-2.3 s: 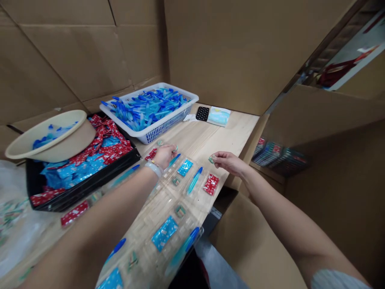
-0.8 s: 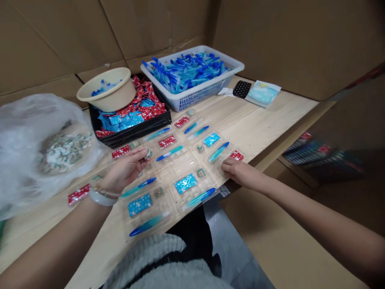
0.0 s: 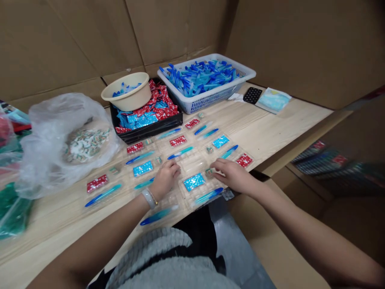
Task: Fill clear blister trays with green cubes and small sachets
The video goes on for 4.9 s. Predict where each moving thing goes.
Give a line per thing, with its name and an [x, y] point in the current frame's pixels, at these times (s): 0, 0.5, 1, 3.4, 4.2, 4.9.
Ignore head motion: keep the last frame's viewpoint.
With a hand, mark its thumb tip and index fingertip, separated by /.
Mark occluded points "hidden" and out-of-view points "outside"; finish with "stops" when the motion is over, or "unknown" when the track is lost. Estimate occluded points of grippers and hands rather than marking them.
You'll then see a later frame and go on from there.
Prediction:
small green-white sachet: [171, 163] [175, 171] hidden hidden hidden hidden
left hand: [180, 172]/[184, 171] [173, 173]/[176, 175] [173, 170]/[176, 172] outside outside outside
right hand: [213, 173]/[210, 170] [181, 171]/[179, 173] [181, 172]/[178, 174] [14, 177]/[37, 175] outside unknown

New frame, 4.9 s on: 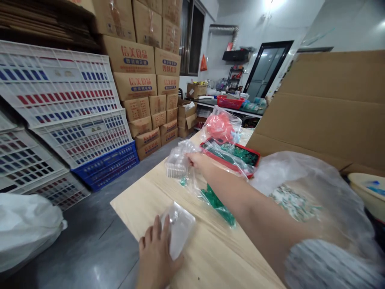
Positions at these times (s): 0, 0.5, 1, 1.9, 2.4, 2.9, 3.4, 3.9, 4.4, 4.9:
stack of clear blister trays: [177, 229] [184, 223] [210, 252] [206, 242] [213, 250] [201, 241] [203, 238] [191, 233] [183, 236] [182, 237]
clear blister tray: hidden hidden hidden hidden [256, 282] outside stops
clear blister tray: hidden hidden hidden hidden hidden hidden hidden [263, 253] [266, 271] [266, 271]
left hand: [172, 251]/[166, 216] [185, 246]/[176, 214] outside/[212, 241] [215, 281]/[212, 272] [213, 267]/[204, 237] [206, 272]/[206, 239] [203, 267]/[205, 237] [200, 267]/[200, 232] [187, 254]/[192, 231] [185, 260]/[192, 232]

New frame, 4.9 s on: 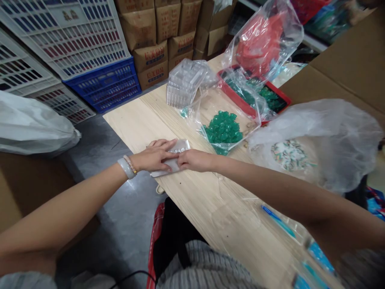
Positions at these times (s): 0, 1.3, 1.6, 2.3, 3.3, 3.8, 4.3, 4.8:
stack of clear blister trays: [171, 157] [169, 151] [171, 145] [157, 130] [155, 132] [148, 129] [141, 118] [141, 118]
clear blister tray: hidden hidden hidden [198, 163] [188, 164] [188, 164] [187, 164] [185, 165]
clear blister tray: hidden hidden hidden hidden hidden [158, 127] [152, 122] [166, 134]
left hand: [170, 172]/[181, 156] [169, 162]/[177, 141] [171, 162]/[177, 139] [158, 144]/[159, 125] [158, 145]/[159, 123] [155, 137]/[155, 138] [140, 149]/[140, 154] [173, 160]/[174, 160]
right hand: [181, 167]/[184, 171] [179, 157]/[180, 160] [175, 158]/[175, 161] [204, 169]/[202, 169] [166, 140]/[165, 142] [166, 133]/[164, 132] [160, 129]/[158, 120] [199, 174]/[193, 160]

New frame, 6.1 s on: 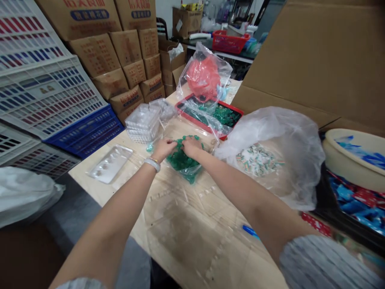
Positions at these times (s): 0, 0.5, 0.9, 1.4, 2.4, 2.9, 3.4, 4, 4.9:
green cube: hidden hidden hidden hidden hidden hidden [156, 200] [162, 196] [168, 196]
left hand: [176, 142]/[176, 146] [172, 192]/[174, 195] [179, 153]/[179, 147] [178, 143]/[181, 139] [184, 155]/[184, 155] [169, 198]/[168, 207] [156, 194]/[159, 193] [159, 205]/[159, 195] [164, 211]/[166, 205]
right hand: [183, 146]/[184, 145] [173, 194]/[167, 186] [176, 193]/[176, 190] [187, 153]/[184, 146] [185, 158]/[187, 155] [167, 202]/[173, 193] [169, 196]/[167, 193] [161, 199]/[158, 197] [161, 212]/[165, 203]

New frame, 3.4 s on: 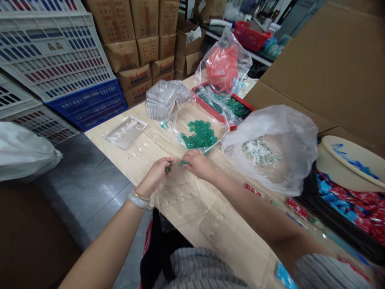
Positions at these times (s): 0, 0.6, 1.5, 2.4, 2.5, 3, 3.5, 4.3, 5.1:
green cube: [168, 169] [173, 167] [183, 164] [179, 182] [177, 179] [174, 167] [177, 165] stops
green cube: hidden hidden hidden hidden hidden [163, 171] [175, 184] [167, 168] [171, 167]
left hand: [174, 160]/[176, 160] [177, 168]/[176, 161] [187, 169]/[185, 168] [178, 175]/[177, 181] [175, 173]/[176, 179] [166, 174]/[166, 166] [174, 175]/[174, 179] [163, 173]/[165, 163] [187, 134]/[187, 136]
right hand: [184, 164]/[181, 162] [178, 165]/[175, 163] [189, 167]/[187, 164] [183, 183]/[180, 178] [181, 182]/[176, 178] [174, 169]/[173, 166] [173, 180]/[175, 178] [169, 169]/[170, 167] [193, 128]/[191, 129]

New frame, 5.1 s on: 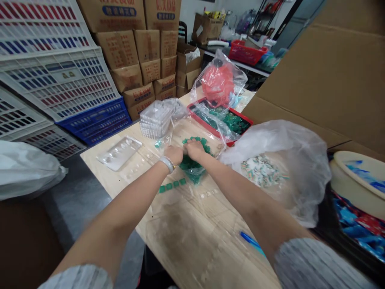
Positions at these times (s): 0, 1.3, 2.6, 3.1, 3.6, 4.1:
clear blister tray: [174, 233] [174, 233] [179, 241] [178, 234] [176, 230] [176, 230]
green cube: hidden [140, 205] [155, 198] [155, 198] hidden hidden
green cube: hidden [156, 192] [191, 224] stops
left hand: [180, 154]/[181, 156] [142, 204]/[146, 196] [172, 248]/[176, 238] [175, 222]/[180, 211] [192, 144]/[192, 143] [187, 160]/[191, 157]
right hand: [188, 148]/[186, 148] [150, 192]/[155, 191] [190, 233]/[185, 230] [199, 213]/[194, 201] [205, 142]/[201, 138] [205, 166]/[201, 160]

